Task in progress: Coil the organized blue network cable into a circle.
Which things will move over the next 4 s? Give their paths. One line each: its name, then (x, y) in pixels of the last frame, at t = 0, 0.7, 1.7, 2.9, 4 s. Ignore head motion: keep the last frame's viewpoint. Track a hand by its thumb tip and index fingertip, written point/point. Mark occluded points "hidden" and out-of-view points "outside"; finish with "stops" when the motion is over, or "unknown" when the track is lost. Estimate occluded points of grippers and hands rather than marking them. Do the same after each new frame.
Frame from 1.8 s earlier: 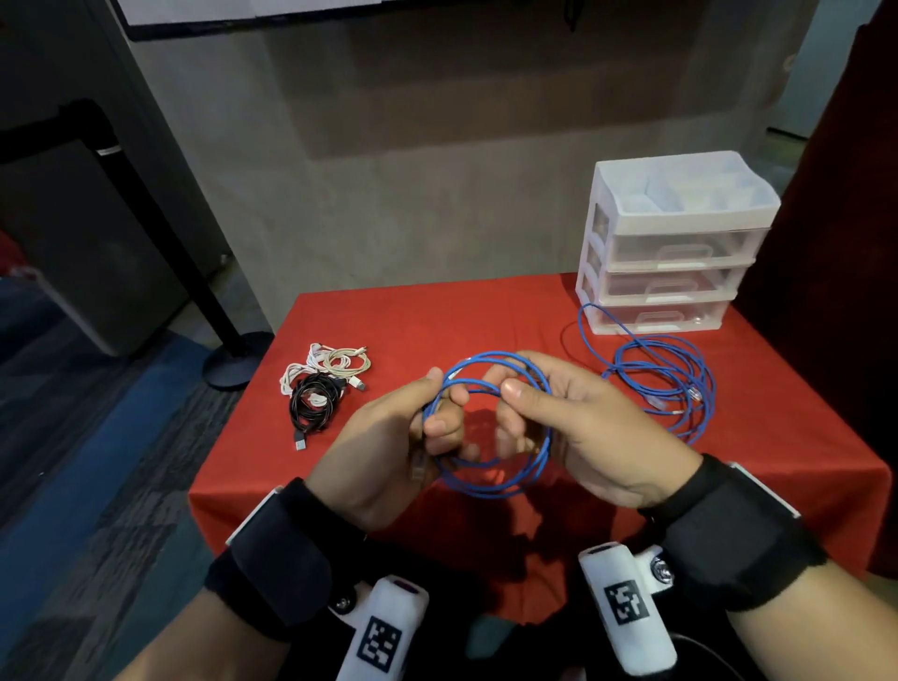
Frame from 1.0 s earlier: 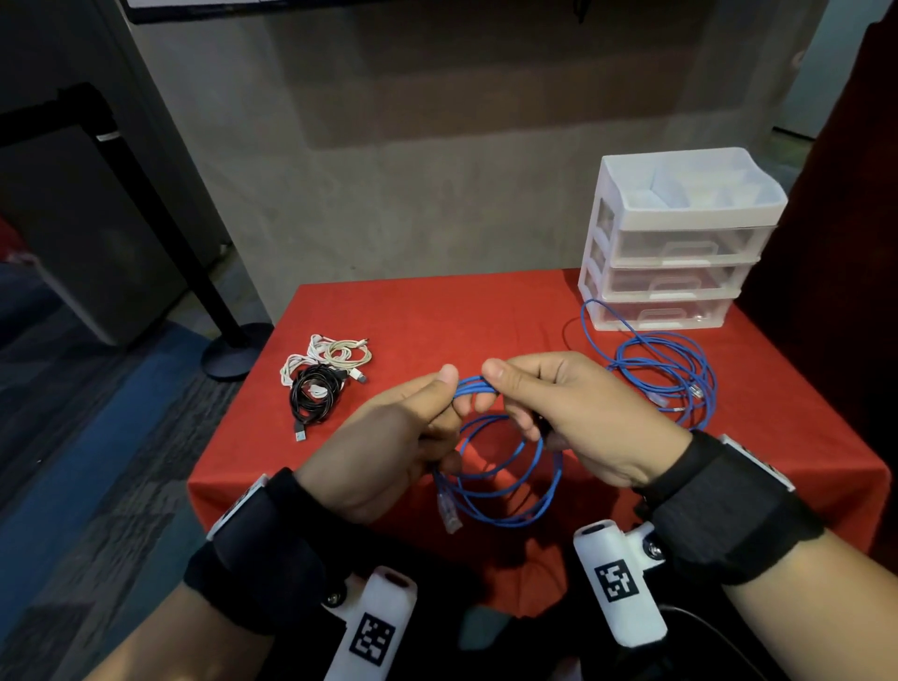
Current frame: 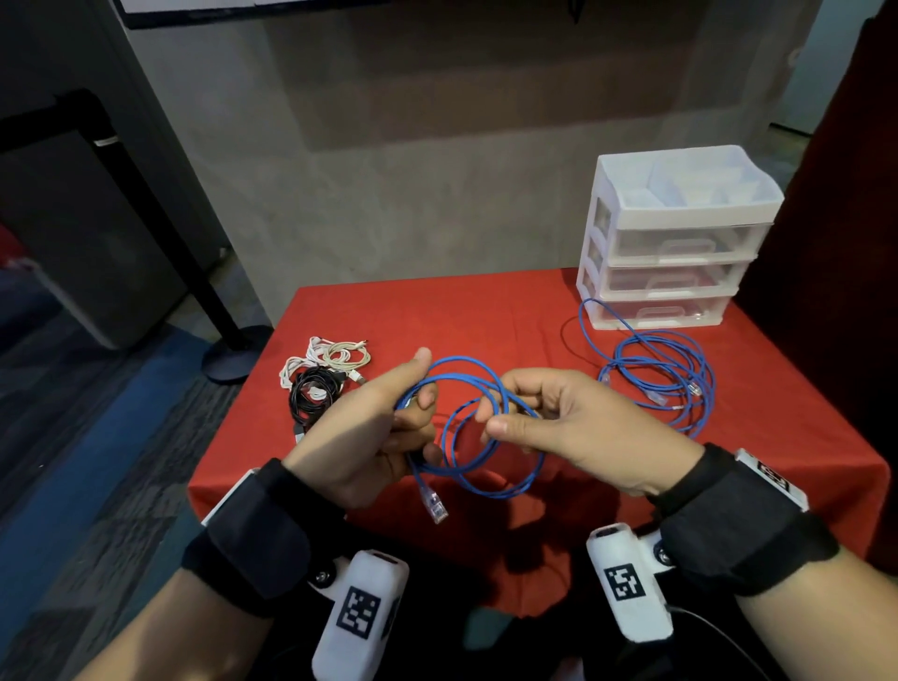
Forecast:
blue network cable: (471, 428) (478, 439) (464, 409) (464, 393) (446, 391)
left hand: (431, 343)/(427, 400) (444, 354)/(453, 391) (412, 380)/(426, 382) (417, 353)/(451, 370) (382, 357)/(405, 376)
right hand: (492, 419)/(487, 421) (468, 380)/(461, 400) (494, 347)/(473, 373) (493, 337)/(477, 356) (456, 398)/(459, 389)

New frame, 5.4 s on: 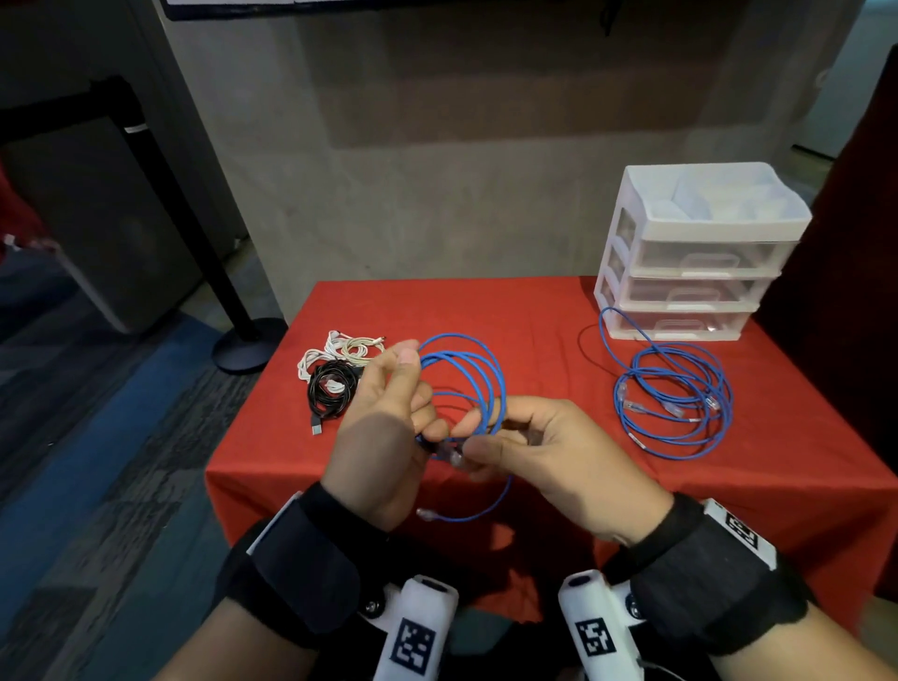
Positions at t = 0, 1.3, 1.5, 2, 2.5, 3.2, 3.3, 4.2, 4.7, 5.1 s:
blue network cable: (460, 402) (470, 403) (484, 423) (455, 393) (372, 350) (471, 373) (461, 376) (427, 354) (472, 354) (431, 352)
left hand: (410, 350)/(424, 355) (438, 341)/(457, 382) (471, 350)/(488, 363) (397, 321)/(418, 359) (307, 303)/(338, 331) (414, 324)/(440, 355) (405, 321)/(431, 352) (361, 320)/(393, 343) (409, 327)/(438, 354) (358, 314)/(388, 339)
right hand: (467, 443)/(457, 434) (508, 370)/(495, 337) (473, 411)/(472, 395) (493, 417)/(499, 423) (548, 437)/(534, 439) (488, 354)/(482, 330) (481, 368)/(476, 347) (595, 354)/(571, 350) (473, 388)/(464, 372) (495, 426)/(469, 407)

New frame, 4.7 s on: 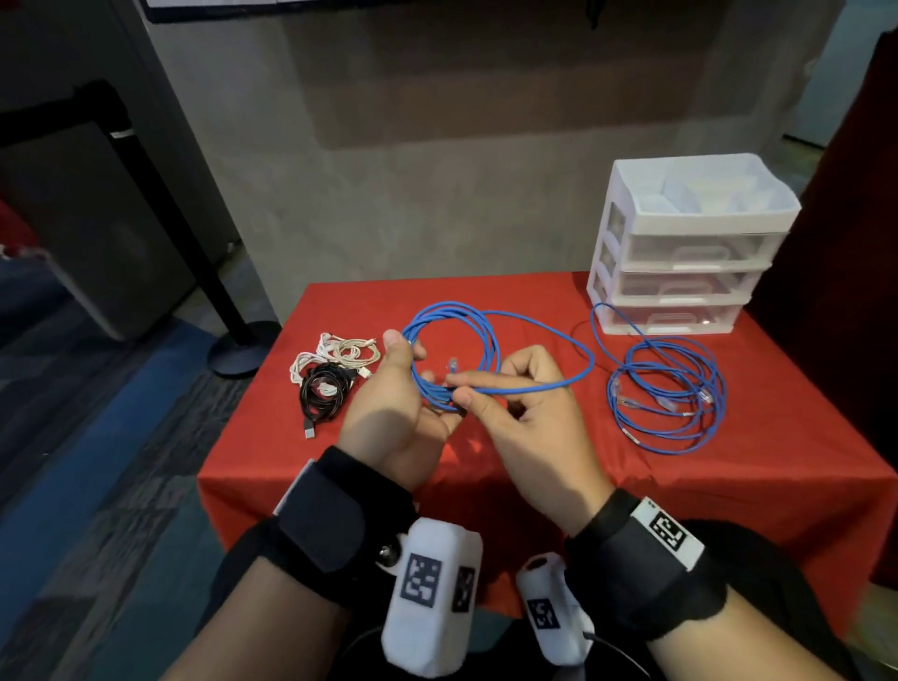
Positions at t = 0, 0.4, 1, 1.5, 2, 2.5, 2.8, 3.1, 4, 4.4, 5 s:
blue network cable: (460, 354) (406, 356) (475, 448) (454, 435) (485, 429) (403, 409) (399, 406) (416, 403) (441, 402) (456, 413) (441, 410)
left hand: (397, 328)/(426, 354) (345, 316)/(376, 340) (457, 365)/(465, 377) (433, 370)/(420, 404) (448, 369)/(450, 403) (369, 329)/(369, 359) (362, 343)/(385, 365) (380, 356)/(404, 375) (395, 348)/(429, 371) (415, 364)/(449, 383) (391, 370)/(429, 376)
right hand: (461, 388)/(452, 372) (485, 426)/(458, 407) (534, 313)/(525, 323) (571, 367)/(566, 369) (478, 405)/(493, 400) (497, 430)/(496, 451) (484, 426)/(478, 435) (486, 396)/(488, 385) (484, 403)/(462, 396) (467, 422)/(473, 419) (482, 416)/(472, 399)

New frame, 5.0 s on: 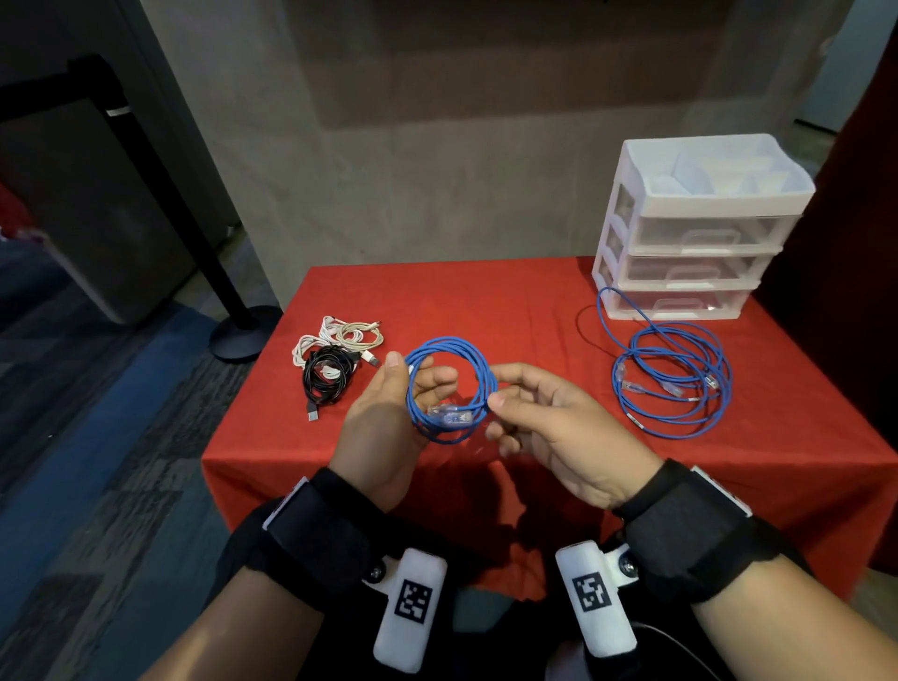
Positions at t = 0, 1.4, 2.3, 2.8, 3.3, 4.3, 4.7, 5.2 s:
blue network cable: (450, 389) (387, 383) (381, 399) stops
blue network cable: (668, 365) (659, 368) (566, 383) (503, 372) (424, 301) (460, 398) (629, 313) (569, 346)
blue network cable: (676, 383) (678, 376) (611, 387) (637, 387) (696, 355) (726, 364) stops
left hand: (395, 353)/(434, 359) (400, 391)/(406, 399) (587, 470)/(586, 425) (481, 360)/(496, 386) (413, 277)/(436, 309) (437, 340)/(434, 359) (358, 339)/(366, 346) (429, 333)/(432, 321)
right hand: (487, 399)/(477, 382) (623, 407)/(627, 408) (606, 425)/(593, 369) (634, 423)/(650, 425) (685, 374)/(693, 354) (588, 342)/(590, 352) (734, 292)/(744, 291) (640, 305)/(643, 311)

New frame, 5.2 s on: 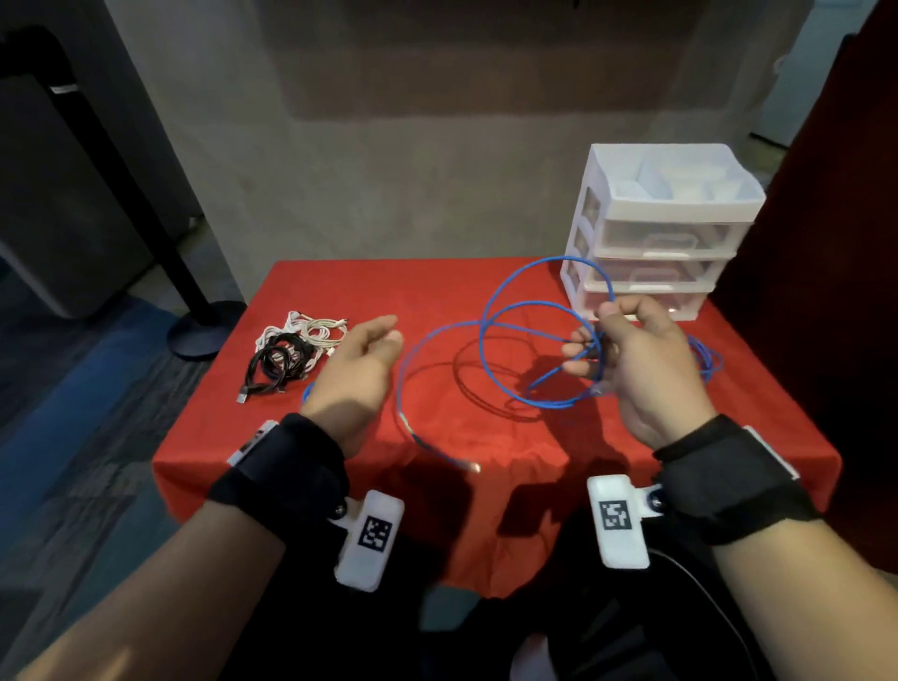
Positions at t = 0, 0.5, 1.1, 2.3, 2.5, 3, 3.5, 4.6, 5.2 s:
blue network cable: (533, 344) (495, 332) (458, 334) (486, 351) (489, 355) (495, 394) (486, 386) (493, 411) (478, 419)
left hand: (396, 330)/(399, 318) (462, 367)/(467, 368) (427, 349)/(441, 355) (438, 354)/(443, 358) (440, 357)/(451, 342) (442, 361)/(461, 355) (408, 358)/(431, 366) (428, 371)/(431, 377) (433, 359)/(446, 387)
right hand: (603, 305)/(606, 311) (569, 305)/(565, 306) (497, 377)/(507, 328) (524, 354)/(546, 357) (528, 352)/(539, 344) (523, 322)/(520, 337) (582, 312)/(570, 316) (560, 353)/(543, 358) (516, 384)/(494, 380)

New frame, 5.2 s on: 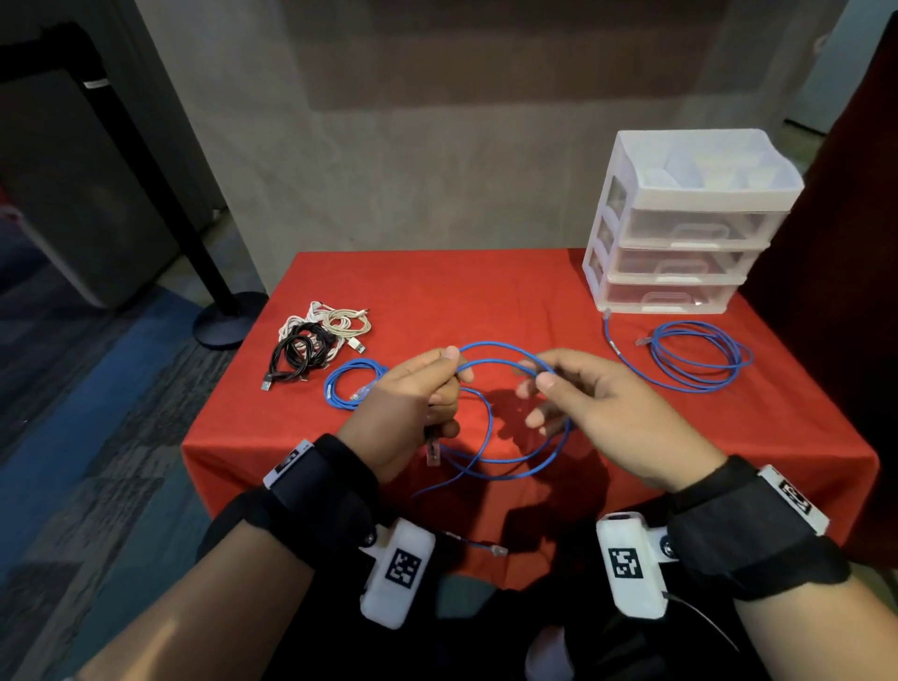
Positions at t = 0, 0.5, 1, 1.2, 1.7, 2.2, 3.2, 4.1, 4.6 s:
blue network cable: (500, 410) (491, 408) (496, 381) (504, 388) (478, 382) (516, 362) (486, 420) (485, 389) (449, 375)
left hand: (455, 349)/(468, 377) (427, 364)/(425, 393) (415, 355)/(423, 375) (456, 387)/(471, 404) (411, 360)/(431, 378) (454, 305)/(477, 333) (475, 354)/(474, 377) (447, 328)/(461, 359) (390, 336)/(408, 359)
right hand: (538, 375)/(516, 371) (635, 306)/(635, 331) (598, 339)/(592, 350) (572, 341)/(571, 343) (519, 406)/(534, 422) (515, 388)/(503, 395) (517, 349)/(513, 375) (507, 340)/(501, 368) (514, 389)/(512, 404)

